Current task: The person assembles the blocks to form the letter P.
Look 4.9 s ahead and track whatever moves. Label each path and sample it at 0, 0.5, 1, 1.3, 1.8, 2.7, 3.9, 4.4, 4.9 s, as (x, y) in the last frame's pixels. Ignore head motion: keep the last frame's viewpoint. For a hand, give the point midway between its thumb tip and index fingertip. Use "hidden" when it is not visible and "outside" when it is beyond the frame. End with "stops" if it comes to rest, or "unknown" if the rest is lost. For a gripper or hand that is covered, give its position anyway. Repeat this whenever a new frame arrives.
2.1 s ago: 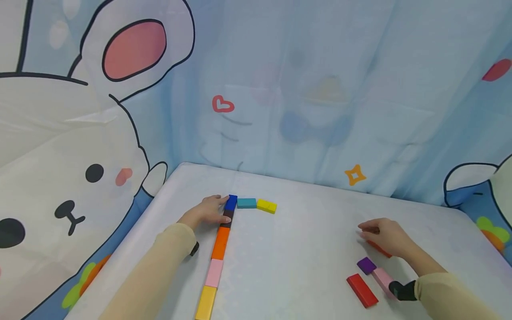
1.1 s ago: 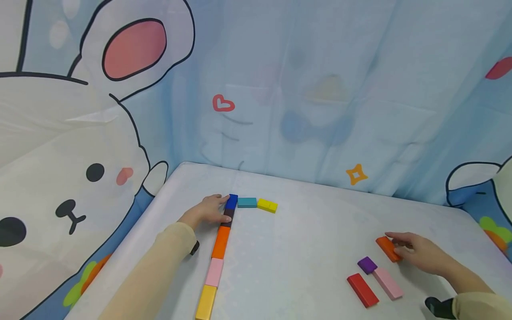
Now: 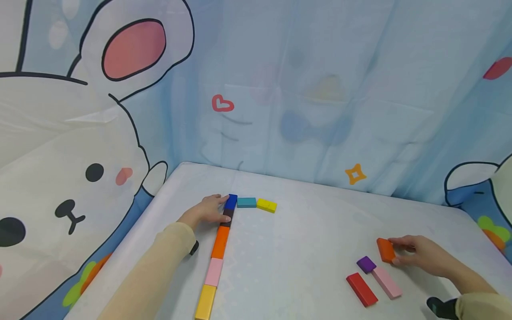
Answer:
orange block: (386, 250) (362, 235) (334, 229) (315, 225) (300, 221) (284, 217) stops
right hand: (397, 248) (376, 233) (348, 228) (331, 224) (316, 220) (299, 215) stops

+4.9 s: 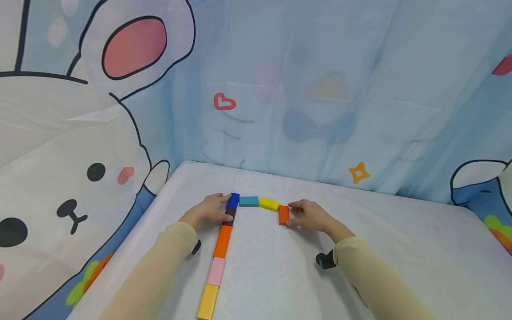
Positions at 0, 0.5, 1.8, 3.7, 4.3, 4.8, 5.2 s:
small purple block: (369, 265) (369, 265) (369, 265) (366, 261) (341, 250) (311, 243) (293, 241)
right hand: (300, 212) (313, 218) (363, 244) (380, 257) (356, 248) (327, 242) (309, 239)

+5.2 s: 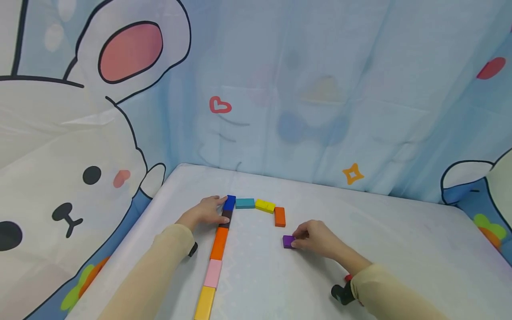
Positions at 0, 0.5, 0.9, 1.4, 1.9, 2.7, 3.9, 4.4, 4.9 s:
small purple block: (289, 242) (274, 238) (263, 235) (251, 233) (242, 232) (235, 230) stops
right hand: (305, 239) (290, 236) (279, 234) (268, 231) (259, 230) (252, 228) (251, 228) (261, 230) (300, 234)

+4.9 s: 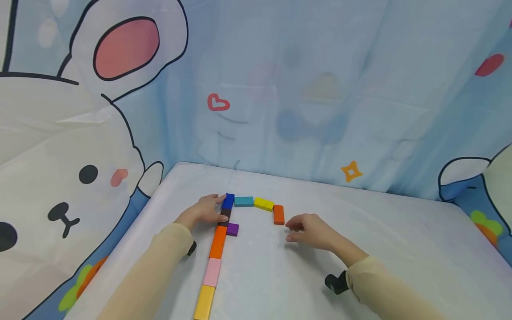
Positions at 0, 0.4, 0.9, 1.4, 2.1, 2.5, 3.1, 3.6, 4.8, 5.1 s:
pink block: (383, 279) (383, 279) (383, 279) (384, 277) (386, 277) (388, 277) (373, 262) (343, 247) (279, 234) (272, 233)
right hand: (299, 232) (329, 238) (354, 254) (393, 277) (402, 286) (406, 285) (390, 263) (361, 245) (300, 232) (293, 232)

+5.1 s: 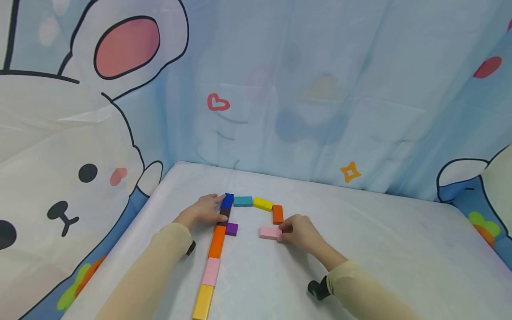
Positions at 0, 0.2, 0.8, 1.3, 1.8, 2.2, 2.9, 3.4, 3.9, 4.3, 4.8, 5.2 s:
pink block: (270, 233) (267, 233) (257, 234) (251, 234) (249, 232) stops
right hand: (292, 232) (288, 231) (278, 233) (272, 232) (270, 231) (268, 230) (269, 231) (269, 231) (282, 233) (302, 238) (336, 249) (358, 262)

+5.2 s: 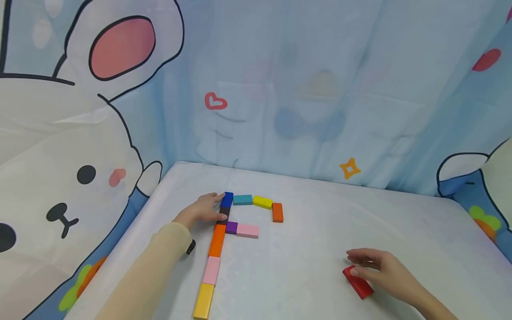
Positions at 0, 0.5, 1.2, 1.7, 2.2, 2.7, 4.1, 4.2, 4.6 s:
red block: (358, 283) (358, 282) (358, 280) (360, 280) (361, 280) (356, 276) (306, 251) (303, 249) (290, 242)
right hand: (358, 258) (365, 267) (363, 274) (367, 275) (379, 279) (366, 271) (316, 248) (313, 246) (302, 239)

